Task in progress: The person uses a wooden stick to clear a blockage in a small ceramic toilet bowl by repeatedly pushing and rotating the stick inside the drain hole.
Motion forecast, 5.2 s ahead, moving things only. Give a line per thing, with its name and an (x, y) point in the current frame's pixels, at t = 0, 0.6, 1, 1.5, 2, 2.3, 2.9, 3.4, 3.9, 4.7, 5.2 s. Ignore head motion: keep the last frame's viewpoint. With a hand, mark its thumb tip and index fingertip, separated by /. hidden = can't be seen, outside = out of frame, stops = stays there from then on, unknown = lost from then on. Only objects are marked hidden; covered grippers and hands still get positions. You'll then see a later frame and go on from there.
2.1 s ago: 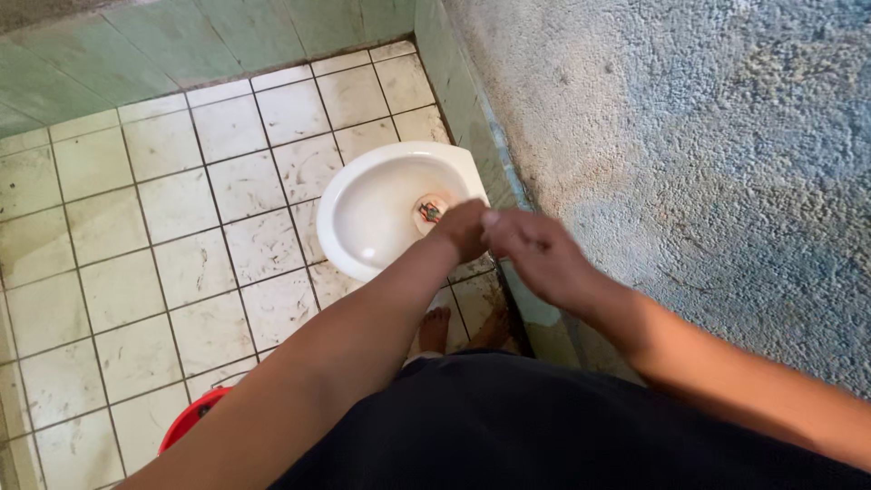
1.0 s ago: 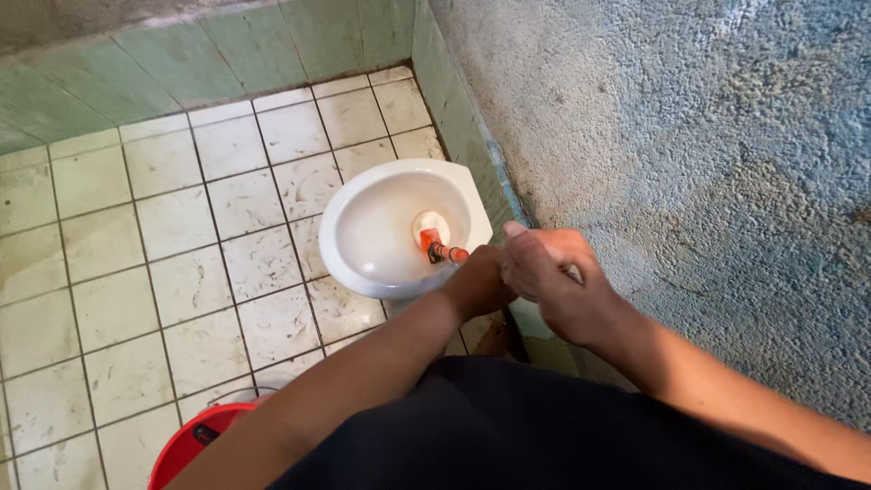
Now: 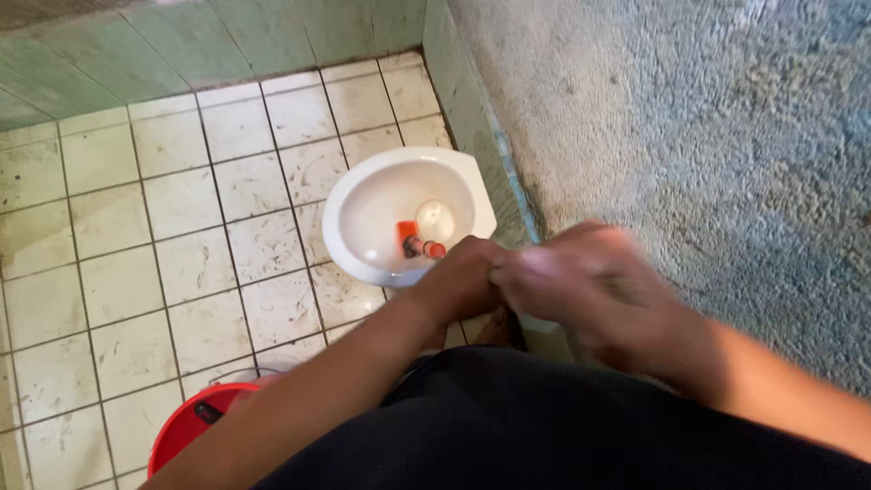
wooden stick with orange brush head: (444, 253) (452, 228) (430, 208) (502, 242) (530, 175) (509, 195) (552, 173) (493, 219) (491, 236) (505, 239) (508, 236)
left hand: (511, 292)/(509, 288) (515, 259)/(512, 258) (479, 233)/(479, 234) (512, 257)/(508, 249) (571, 148)/(547, 175) (530, 158)/(515, 190) (543, 179)/(525, 190) (500, 194)/(483, 217) (506, 225)/(501, 235) (500, 242)/(487, 251) (497, 227)/(487, 251)
right hand: (529, 263)/(545, 329) (508, 219)/(529, 278) (491, 191)/(507, 255) (524, 196)/(530, 240) (564, 63)/(572, 167) (503, 224)/(546, 252) (737, 16)/(705, 129) (633, 136)/(609, 239) (552, 181)/(550, 250) (621, 156)/(625, 252) (622, 119)/(640, 224)

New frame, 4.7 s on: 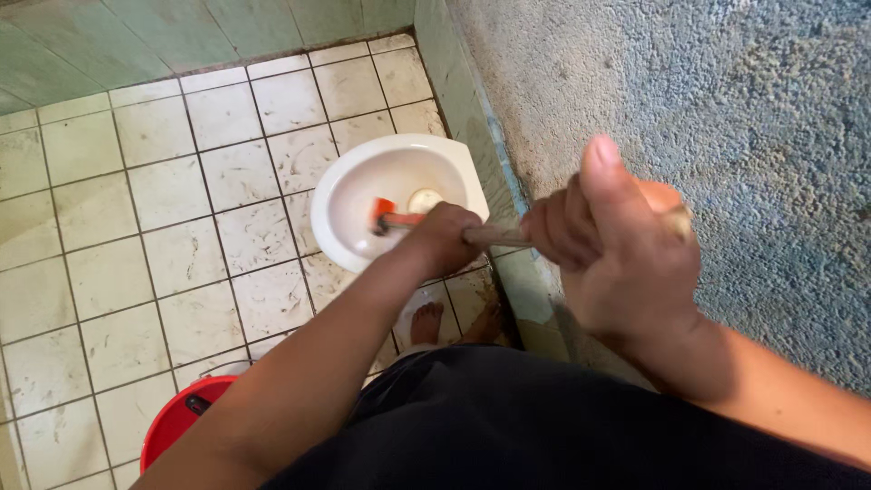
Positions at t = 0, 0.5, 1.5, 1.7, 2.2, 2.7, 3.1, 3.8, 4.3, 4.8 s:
wooden stick with orange brush head: (490, 234) (491, 232) (488, 228) (445, 216) (443, 149) (412, 120) (465, 116) (435, 209) (518, 196) (471, 250)
left hand: (488, 235)/(475, 245) (484, 221)/(475, 245) (499, 228)/(501, 223) (496, 242)/(494, 225) (462, 164)/(464, 166) (429, 104)/(426, 113) (496, 123)/(493, 123) (501, 215)/(496, 214) (511, 211)/(502, 220) (481, 239)/(473, 251)
right hand: (600, 151)/(605, 250) (598, 114)/(620, 221) (493, 158)/(515, 227) (461, 237)/(466, 249) (409, 75)/(468, 136) (388, 159)/(463, 171) (451, 142)/(526, 175) (454, 200)/(464, 228) (621, 48)/(623, 145) (566, 215)/(569, 295)

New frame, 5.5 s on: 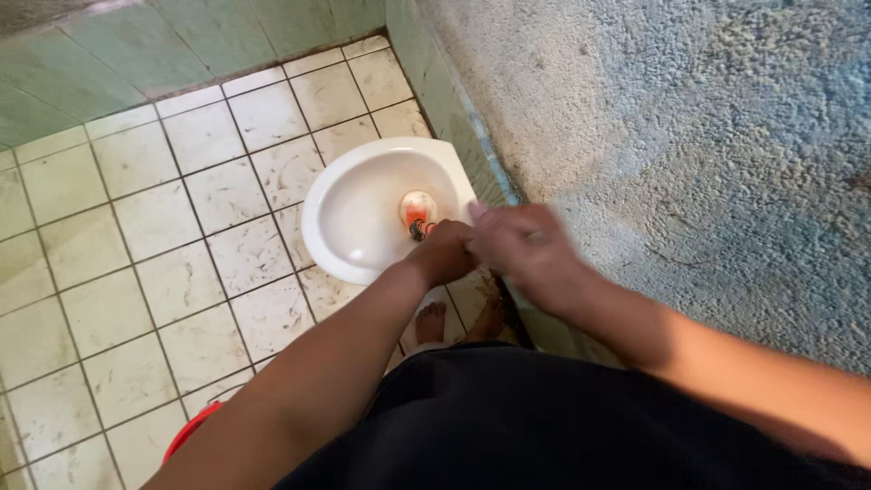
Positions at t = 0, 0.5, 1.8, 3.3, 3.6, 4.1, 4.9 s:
wooden stick with orange brush head: (433, 230) (429, 217) (462, 219) (496, 232) (484, 252) (460, 261) (489, 201)
left hand: (482, 259)/(484, 255) (482, 226)/(490, 221) (510, 249)/(504, 251) (502, 246)/(491, 248) (499, 239)/(484, 254) (481, 248)/(463, 275) (501, 195)/(489, 214)
right hand: (475, 218)/(495, 266) (467, 185)/(481, 238) (534, 235)/(538, 271) (570, 155)/(570, 236) (585, 203)/(596, 297) (551, 213)/(559, 297) (541, 57)/(561, 143)

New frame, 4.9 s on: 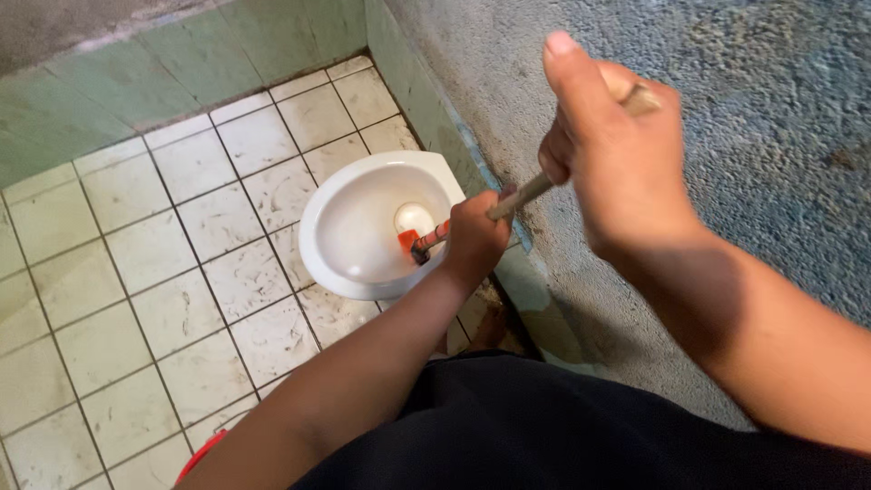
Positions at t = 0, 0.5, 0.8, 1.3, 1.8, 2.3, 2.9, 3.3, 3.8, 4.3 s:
wooden stick with orange brush head: (506, 206) (447, 234) (430, 179) (506, 124) (420, 211) (478, 192) (422, 242) (440, 235) (407, 170) (431, 226)
left hand: (514, 200)/(502, 219) (492, 248)/(487, 241) (509, 137)/(507, 136) (521, 121)/(520, 124) (499, 184)/(501, 183) (491, 203)/(483, 212) (454, 239)/(440, 250) (480, 247)/(478, 240) (489, 124)/(473, 131) (493, 205)/(494, 204)
right hand: (568, 62)/(587, 146) (449, 255)/(454, 261) (462, 181)/(478, 185) (423, 154)/(455, 188) (431, 221)/(450, 233) (479, 82)/(499, 164) (478, 163)/(502, 264) (451, 223)/(470, 263) (443, 125)/(460, 155) (437, 207)/(454, 223)

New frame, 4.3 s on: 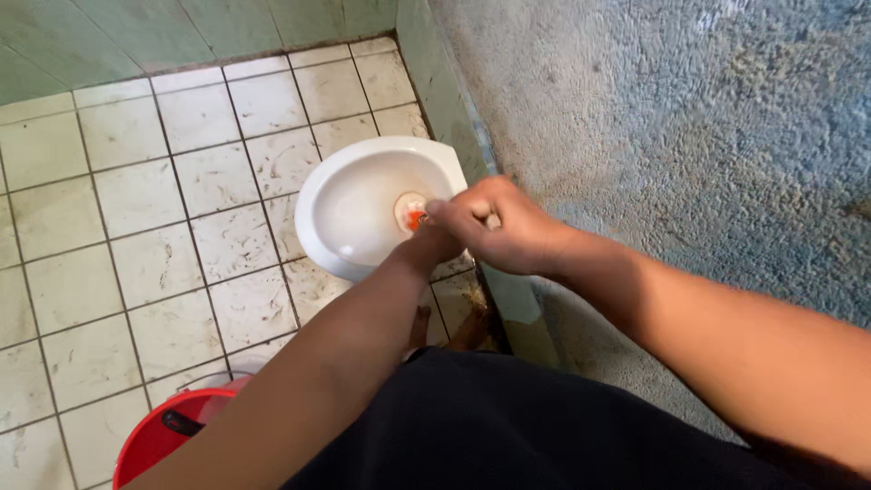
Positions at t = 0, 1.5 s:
wooden stick with orange brush head: (425, 219) (464, 227)
left hand: (488, 204)/(489, 204) (472, 229)/(469, 235)
right hand: (436, 200)/(450, 218) (500, 178)/(503, 242)

